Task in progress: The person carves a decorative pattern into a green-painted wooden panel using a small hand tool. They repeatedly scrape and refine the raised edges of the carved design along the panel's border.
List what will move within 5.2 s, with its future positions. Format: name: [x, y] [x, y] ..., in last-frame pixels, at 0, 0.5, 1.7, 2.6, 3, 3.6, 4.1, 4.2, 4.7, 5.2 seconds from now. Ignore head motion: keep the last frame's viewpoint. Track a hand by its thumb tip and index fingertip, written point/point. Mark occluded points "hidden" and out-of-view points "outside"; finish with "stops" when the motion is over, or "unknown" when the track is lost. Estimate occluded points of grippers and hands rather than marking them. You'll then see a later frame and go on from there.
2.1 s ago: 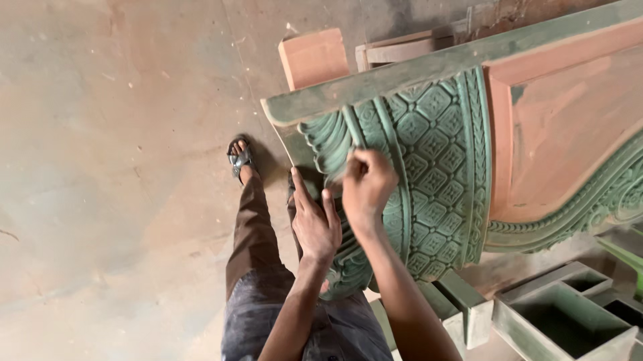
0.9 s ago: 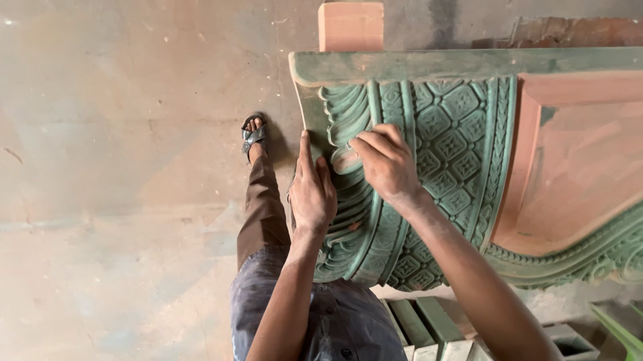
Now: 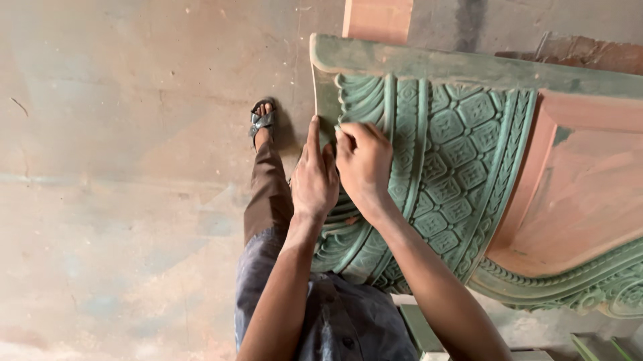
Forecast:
small folded piece of sandpaper: [339, 129] [348, 134] hidden hidden hidden hidden hidden hidden [351, 154] [348, 152]
left hand: [330, 147]/[312, 117] [327, 152]/[309, 119] [313, 143]/[292, 123] [308, 144]/[287, 125] [308, 142]/[286, 121] [310, 141]/[290, 120] [313, 138]/[290, 118] stops
right hand: [340, 132]/[342, 130] [351, 131]/[353, 130] [364, 143]/[362, 145] [377, 143]/[368, 145] [374, 141]/[365, 143] [388, 129]/[383, 132] [371, 153]/[366, 145] [379, 146]/[375, 145] [361, 159]/[356, 153] [357, 159]/[354, 154]

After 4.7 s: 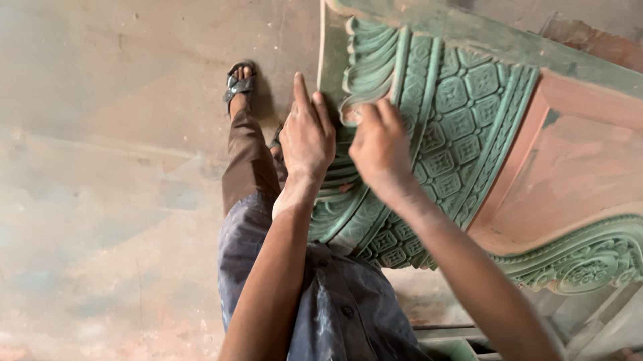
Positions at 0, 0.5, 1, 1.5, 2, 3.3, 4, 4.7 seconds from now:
small folded piece of sandpaper: [357, 116] [355, 113] [357, 116] [356, 115] [400, 105] [320, 113] hidden hidden
left hand: [318, 94]/[293, 73] [322, 92]/[295, 70] [340, 98]/[295, 70] [338, 98]/[295, 73] [332, 93]/[295, 70] [311, 128]/[301, 119] [329, 143]/[319, 125] [341, 143]/[349, 123]
right hand: [365, 123]/[362, 115] [363, 121]/[361, 115] [358, 120]/[361, 118] [357, 119]/[359, 117] [401, 106]/[404, 101] [341, 131]/[332, 119] [383, 127]/[381, 124] [408, 138]/[409, 129]

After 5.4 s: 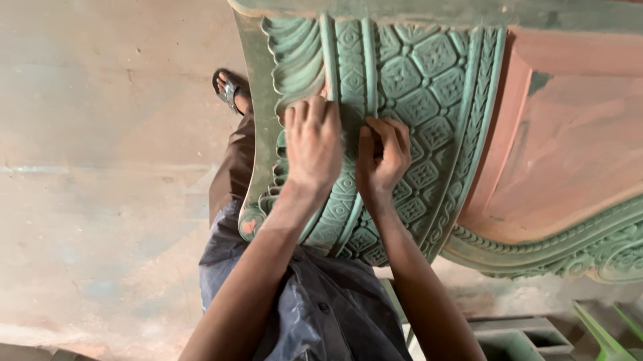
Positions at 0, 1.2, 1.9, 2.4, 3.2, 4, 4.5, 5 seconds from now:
small folded piece of sandpaper: hidden [287, 144] [289, 157] [295, 158] [305, 158] [308, 161] [308, 170] [299, 167]
left hand: [325, 116]/[329, 103] [279, 168]/[285, 146] [287, 156]/[276, 133] [299, 166]/[291, 151] [302, 163]/[278, 132] [306, 167]/[290, 141] [307, 184]/[291, 135] [302, 173]/[305, 161]
right hand: [367, 127]/[369, 119] [366, 119]/[368, 111] [320, 160]/[319, 146] [314, 164]/[304, 150] [324, 162]/[314, 159] [318, 176]/[319, 164] [326, 185]/[324, 178] [315, 185]/[303, 170]

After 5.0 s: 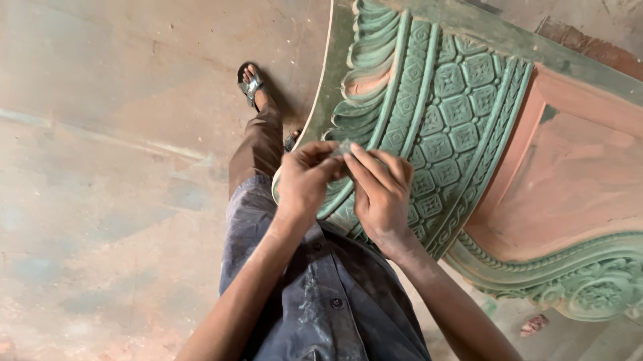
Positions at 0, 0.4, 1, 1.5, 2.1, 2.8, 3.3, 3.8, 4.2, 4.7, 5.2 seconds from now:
small folded piece of sandpaper: [342, 149] [342, 128] [338, 118] [333, 114] [332, 112] hidden hidden [321, 112] [306, 125] [317, 120] [330, 121]
left hand: [342, 156]/[344, 146] [337, 135]/[337, 121] [292, 133]/[293, 124] [290, 132]/[293, 124] [301, 129]/[299, 119] [314, 129]/[311, 117] [316, 133]/[312, 120] [319, 130]/[315, 117] [304, 127]/[308, 118] [311, 126]/[308, 119] [333, 134]/[326, 115]
right hand: [353, 169]/[349, 151] [358, 141]/[349, 129] [371, 129]/[341, 116] [361, 127]/[340, 115] [378, 121]/[343, 121] [376, 145]/[355, 128] [388, 122]/[377, 99] [336, 141]/[326, 113] [324, 143]/[312, 113] [319, 146]/[315, 116] [329, 145]/[331, 130]

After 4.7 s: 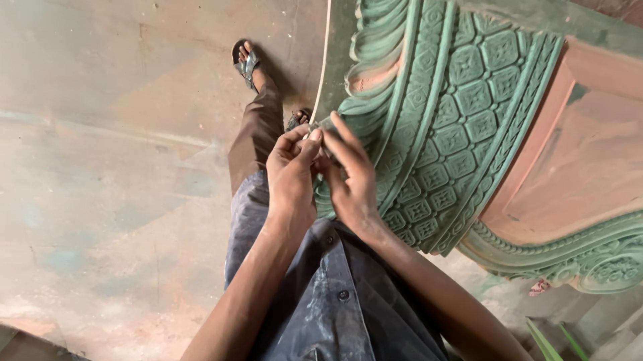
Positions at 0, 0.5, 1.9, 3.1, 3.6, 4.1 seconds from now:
small folded piece of sandpaper: [323, 128] [337, 128] hidden hidden hidden hidden
left hand: [316, 134]/[312, 127] [340, 142]/[331, 122] [353, 116]/[359, 108] [382, 115]/[389, 98] [372, 107]/[378, 80] [370, 118]/[362, 94]
right hand: [327, 155]/[321, 125] [337, 152]/[338, 137] [380, 128]/[380, 116] [386, 135]/[381, 118] [392, 131]/[389, 118] [397, 127]/[397, 113]

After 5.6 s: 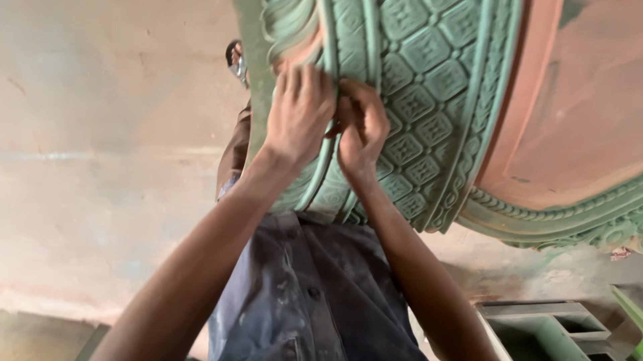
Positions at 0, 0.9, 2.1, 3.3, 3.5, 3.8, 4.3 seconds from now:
left hand: [311, 109]/[316, 81] [318, 96]/[322, 70] [306, 102]/[308, 81] [304, 109]/[306, 88] stops
right hand: [348, 99]/[342, 84] [344, 99]/[336, 87] [337, 89]/[336, 76] [334, 100]/[332, 84] stops

